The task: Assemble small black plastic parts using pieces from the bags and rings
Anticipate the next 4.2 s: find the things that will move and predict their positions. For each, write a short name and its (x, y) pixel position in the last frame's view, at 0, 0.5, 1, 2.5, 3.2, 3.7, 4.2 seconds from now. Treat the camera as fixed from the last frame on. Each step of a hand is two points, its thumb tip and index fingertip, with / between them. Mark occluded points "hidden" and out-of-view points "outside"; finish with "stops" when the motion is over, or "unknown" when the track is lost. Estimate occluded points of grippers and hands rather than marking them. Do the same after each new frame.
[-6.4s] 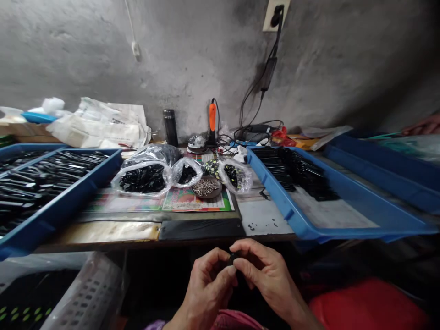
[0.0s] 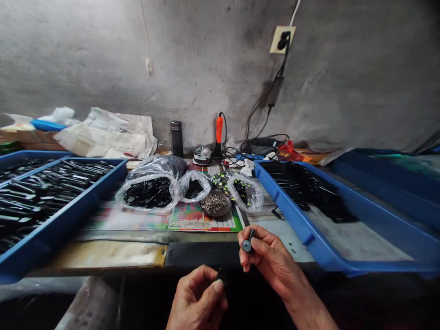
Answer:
black plastic handle piece: (221, 277) (231, 281) (227, 287) (224, 276) (205, 262) (204, 261) (200, 263)
black plastic stem with round end: (247, 243) (243, 259) (234, 274) (228, 266) (209, 253) (207, 252) (203, 254)
left hand: (227, 277)/(220, 288) (234, 281)/(228, 292) (233, 286)/(229, 302) (227, 275)/(219, 290) (209, 261)/(202, 278) (207, 260)/(202, 277) (204, 260)/(198, 275)
right hand: (249, 239)/(243, 240) (242, 258)/(237, 256) (233, 269)/(229, 270) (229, 257)/(225, 261) (218, 216)/(213, 211) (216, 214)/(215, 218) (220, 220)/(217, 224)

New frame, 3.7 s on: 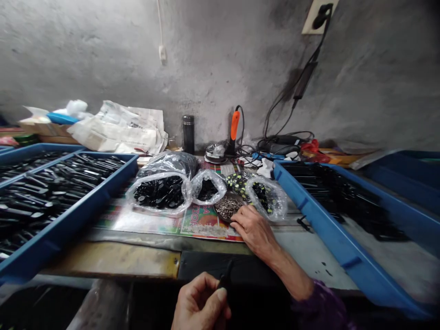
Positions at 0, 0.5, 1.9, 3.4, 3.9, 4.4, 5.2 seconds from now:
black plastic handle piece: (224, 281) (220, 284) (228, 293) hidden hidden (237, 279) (241, 293)
black plastic stem with round end: (228, 271) (223, 273) (233, 278) hidden hidden (240, 269) (244, 280)
small black piece with green dot: hidden hidden hidden hidden hidden (270, 204) (246, 291)
left hand: (230, 285)/(221, 299) (226, 284)/(217, 297) (238, 299)/(231, 312) unknown
right hand: (233, 221)/(231, 225) (239, 230)/(236, 234) (225, 286)/(231, 298) (268, 220)/(264, 228) (258, 199)/(262, 201) (267, 204)/(268, 206) (244, 296)/(250, 299)

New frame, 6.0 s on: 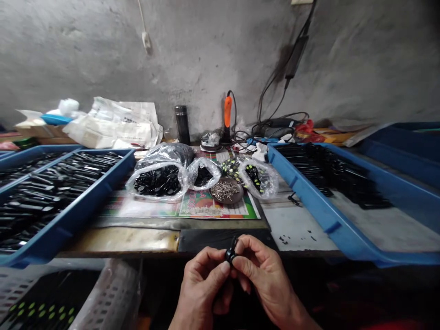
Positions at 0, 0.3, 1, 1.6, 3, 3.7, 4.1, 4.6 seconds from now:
black plastic handle piece: (230, 258) (229, 258) (230, 261) (229, 260) (221, 253) (225, 259) (222, 257) (223, 256)
black plastic stem with round end: (232, 247) (231, 249) (234, 250) (233, 250) (223, 244) (229, 249) (225, 249) (225, 247)
left hand: (231, 261)/(225, 262) (229, 261)/(225, 262) (233, 267)/(228, 270) (234, 265)/(226, 269) (223, 254)/(220, 259) (229, 265)/(225, 273) (224, 260)/(221, 262) (222, 260)/(221, 262)
right hand: (231, 256)/(236, 261) (230, 257)/(236, 257) (229, 263)/(239, 248) (229, 257)/(241, 244) (229, 254)/(225, 251) (225, 261)/(235, 246) (230, 258)/(230, 260) (229, 263)/(228, 254)

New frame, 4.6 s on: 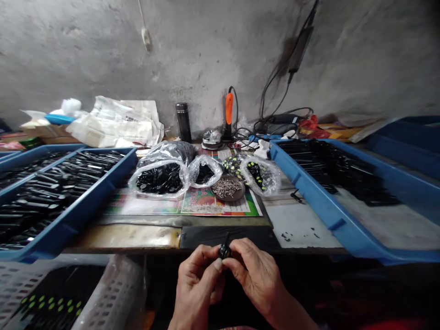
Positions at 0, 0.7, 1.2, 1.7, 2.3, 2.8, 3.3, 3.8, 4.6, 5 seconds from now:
right hand: (231, 260)/(230, 250) (229, 259)/(228, 253) (232, 250)/(231, 246) (230, 242)/(231, 219) (228, 246)/(230, 220) (230, 244)/(232, 219) (225, 249)/(231, 222) (227, 251)/(229, 257) (222, 252)/(225, 255) (223, 249)/(226, 262)

